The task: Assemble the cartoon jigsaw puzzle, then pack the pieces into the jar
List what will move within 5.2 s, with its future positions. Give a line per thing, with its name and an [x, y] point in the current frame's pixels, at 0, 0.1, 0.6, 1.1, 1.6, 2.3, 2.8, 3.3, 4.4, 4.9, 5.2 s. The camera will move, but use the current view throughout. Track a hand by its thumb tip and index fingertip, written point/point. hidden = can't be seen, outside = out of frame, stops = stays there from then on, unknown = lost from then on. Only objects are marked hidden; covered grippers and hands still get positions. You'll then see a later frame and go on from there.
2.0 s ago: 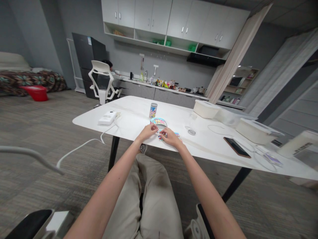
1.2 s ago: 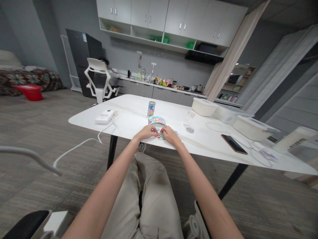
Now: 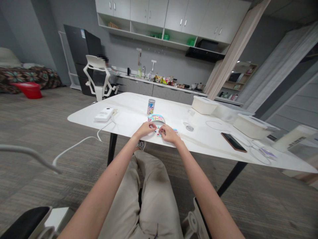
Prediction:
left hand: [155, 129]/[156, 129] [156, 129]/[157, 129] [157, 130]/[157, 130] [159, 130]/[158, 131] [154, 128]/[153, 129] [158, 132]/[157, 133] [159, 136]/[159, 134] [156, 128]/[155, 126] [159, 132]/[159, 131] [155, 128]/[156, 129] [156, 128]/[156, 130]

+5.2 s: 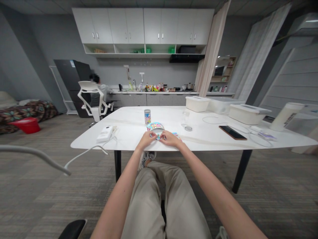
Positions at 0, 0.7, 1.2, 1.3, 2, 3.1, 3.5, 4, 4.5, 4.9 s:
left hand: [157, 136]/[157, 138] [156, 136]/[156, 137] [155, 134]/[154, 135] [155, 134]/[154, 135] [154, 134]/[153, 135] [156, 135]/[157, 137] [156, 135]/[156, 134] [159, 138]/[161, 137] [160, 139]/[163, 139] [160, 140]/[162, 139]
right hand: [160, 140]/[160, 140] [162, 137]/[161, 137] [163, 134]/[161, 136] [163, 134]/[161, 136] [163, 135]/[161, 136] [165, 135]/[163, 135] [164, 136]/[161, 135] [168, 135]/[164, 136] [168, 137]/[164, 138] [172, 133]/[168, 137]

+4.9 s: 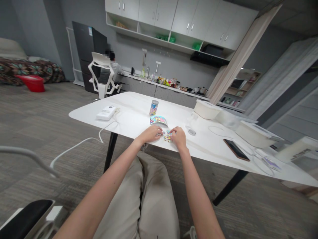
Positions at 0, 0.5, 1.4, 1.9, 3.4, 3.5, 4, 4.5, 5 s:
left hand: [160, 135]/[163, 135] [161, 136]/[166, 137] [161, 136]/[165, 137] [164, 133]/[166, 132] [164, 130]/[163, 130] [160, 129]/[159, 129] [153, 127]/[153, 127] [158, 138]/[157, 128] [161, 135]/[163, 131]
right hand: [174, 132]/[169, 134] [174, 137]/[171, 136] [172, 137]/[169, 135] [176, 136]/[174, 132] [176, 136]/[175, 132] [176, 136]/[174, 133] [174, 137]/[172, 134] [167, 138]/[167, 133] [165, 138]/[168, 131]

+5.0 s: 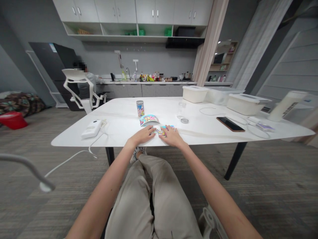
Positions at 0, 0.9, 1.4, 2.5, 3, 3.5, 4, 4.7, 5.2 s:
cartoon picture sheet: [149, 119] [149, 119] [164, 117] [178, 114] [177, 115] [176, 115] [175, 115] [163, 114] [167, 128]
left hand: [155, 134]/[156, 130] [152, 126]/[150, 123] [157, 129]/[159, 119] [168, 135]/[159, 126] [167, 132]/[161, 123] [165, 131]/[158, 124] [165, 125]/[161, 119] [162, 122]/[164, 122] [163, 126]/[167, 124]
right hand: [159, 136]/[161, 129] [164, 131]/[165, 130] [165, 126]/[165, 121] [181, 122]/[181, 124] [181, 123]/[182, 124] [181, 122]/[181, 124] [180, 123]/[179, 124] [174, 127]/[181, 116] [171, 132]/[170, 122]

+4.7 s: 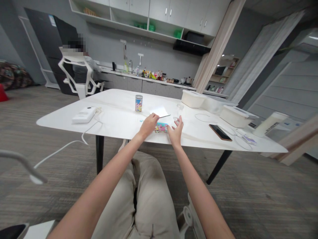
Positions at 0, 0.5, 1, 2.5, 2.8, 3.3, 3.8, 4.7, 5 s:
cartoon picture sheet: [160, 113] [162, 127] [162, 127] [162, 129] stops
left hand: [158, 120]/[160, 121] [158, 124]/[162, 122] [159, 127]/[162, 126] [160, 128]/[161, 129] [161, 129]/[161, 130] [158, 130]/[160, 129] [158, 131]/[160, 131] stops
right hand: [168, 127]/[177, 117] [165, 131]/[166, 121] [166, 131]/[164, 126] [164, 132]/[163, 130] [165, 131]/[163, 131] [165, 131]/[163, 129] [166, 134]/[165, 133] stops

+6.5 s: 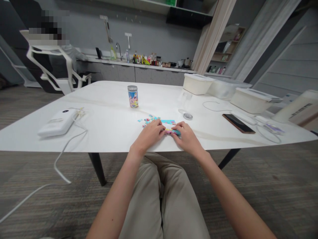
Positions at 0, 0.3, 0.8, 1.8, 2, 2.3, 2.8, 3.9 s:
cartoon picture sheet: [169, 131] [169, 131] [168, 130] [169, 128] [173, 121] [170, 112] [169, 95] [186, 101]
left hand: [166, 131]/[165, 133] [165, 131]/[166, 129] [165, 131]/[167, 128] [164, 131]/[165, 128] [164, 126]/[165, 123] [163, 119]/[164, 114] [167, 106]/[166, 101] [167, 111]/[166, 105]
right hand: [172, 133]/[171, 130] [173, 133]/[171, 129] [173, 134]/[170, 130] [175, 130]/[173, 126] [178, 124]/[182, 116] [169, 109]/[170, 110] [166, 89]/[166, 91] [188, 94]/[188, 93]

